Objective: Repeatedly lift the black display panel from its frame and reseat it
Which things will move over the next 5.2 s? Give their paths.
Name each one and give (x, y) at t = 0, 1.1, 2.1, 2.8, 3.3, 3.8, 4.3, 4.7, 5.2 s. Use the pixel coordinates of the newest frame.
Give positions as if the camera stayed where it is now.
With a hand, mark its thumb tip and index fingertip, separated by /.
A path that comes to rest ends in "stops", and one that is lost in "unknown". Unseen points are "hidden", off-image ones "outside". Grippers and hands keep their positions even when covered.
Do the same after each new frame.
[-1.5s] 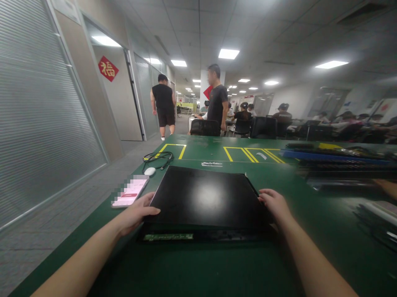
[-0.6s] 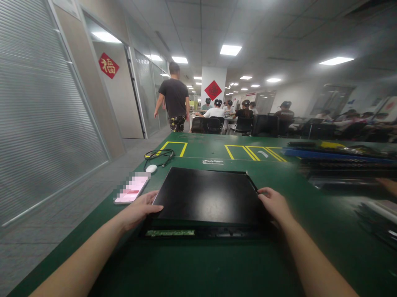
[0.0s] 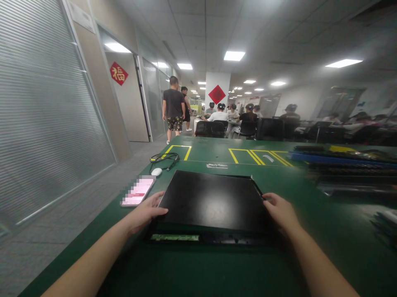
left hand: (171, 208)/(172, 192) (170, 208)/(167, 199) (166, 202)/(170, 203) (163, 203)/(169, 201) stops

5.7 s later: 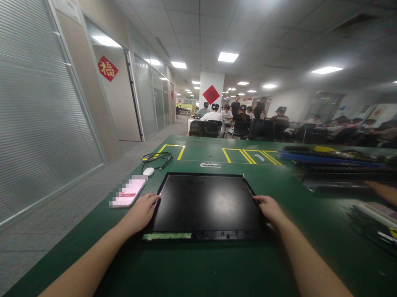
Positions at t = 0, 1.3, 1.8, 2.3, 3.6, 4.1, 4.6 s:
left hand: (155, 203)/(161, 199) (158, 197)/(161, 187) (157, 197)/(156, 189) (160, 201)/(159, 193) unknown

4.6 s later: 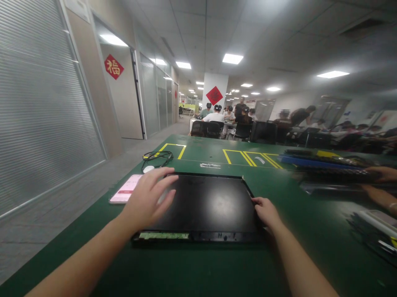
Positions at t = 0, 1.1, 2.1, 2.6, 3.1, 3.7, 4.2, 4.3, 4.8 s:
black display panel: (203, 202) (202, 199) (203, 199) (202, 200) (202, 201) (202, 198) (203, 191) (203, 189) (210, 194)
left hand: (168, 190)/(169, 179) (153, 194)/(158, 191) (161, 196)/(156, 186) (157, 194)/(163, 188) (163, 198)/(162, 193) (162, 194)/(162, 189) (159, 188)/(158, 180) (158, 187)/(158, 181) (155, 186)/(162, 187)
right hand: (257, 207)/(251, 200) (257, 207)/(251, 201) (257, 207)/(250, 202) (256, 207)/(250, 202) (256, 207)/(249, 201) (256, 203)/(255, 193) (257, 194)/(253, 189) (260, 191)/(253, 184) unknown

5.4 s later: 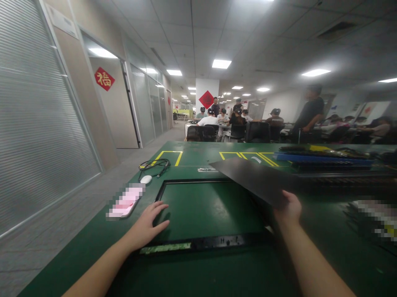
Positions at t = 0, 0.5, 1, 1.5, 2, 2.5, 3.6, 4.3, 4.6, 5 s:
black display panel: (261, 179) (282, 184) (281, 185) (280, 185) (280, 185) (278, 185) (275, 185) (276, 185) (273, 183) (262, 179)
right hand: (282, 191)/(284, 191) (289, 194)/(295, 194) (286, 195)/(291, 195) (284, 197)/(291, 196) (284, 197)/(292, 200) (281, 199)/(289, 201) (278, 201)/(284, 199) (277, 200)/(283, 198) (277, 195)/(282, 194) (275, 192)/(279, 190)

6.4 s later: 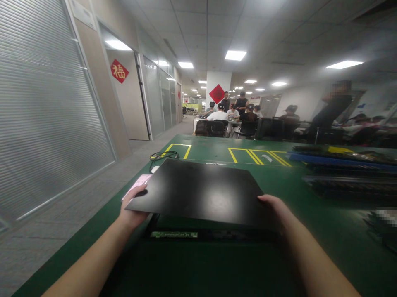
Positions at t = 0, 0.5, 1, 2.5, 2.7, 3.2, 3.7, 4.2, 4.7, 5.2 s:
left hand: (149, 187)/(152, 183) (148, 188)/(150, 180) (157, 187)/(159, 174) (169, 194)/(169, 181) (171, 195)/(172, 181) (171, 196)/(172, 183) (171, 193)/(170, 184) (166, 189)/(170, 184) stops
right hand: (256, 200)/(254, 202) (252, 200)/(251, 201) (258, 200)/(258, 194) (267, 198)/(265, 197) (266, 198)/(265, 196) (267, 198)/(265, 199) stops

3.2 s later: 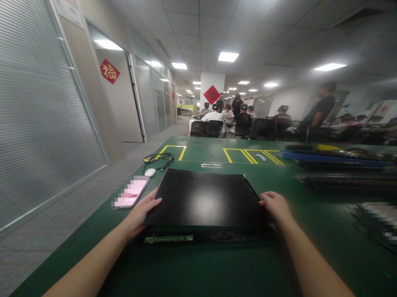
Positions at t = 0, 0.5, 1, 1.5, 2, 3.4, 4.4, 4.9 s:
left hand: (165, 199)/(166, 185) (165, 197)/(165, 187) (160, 192)/(164, 187) (160, 192)/(164, 187) (159, 191)/(164, 187) (160, 192)/(163, 189) stops

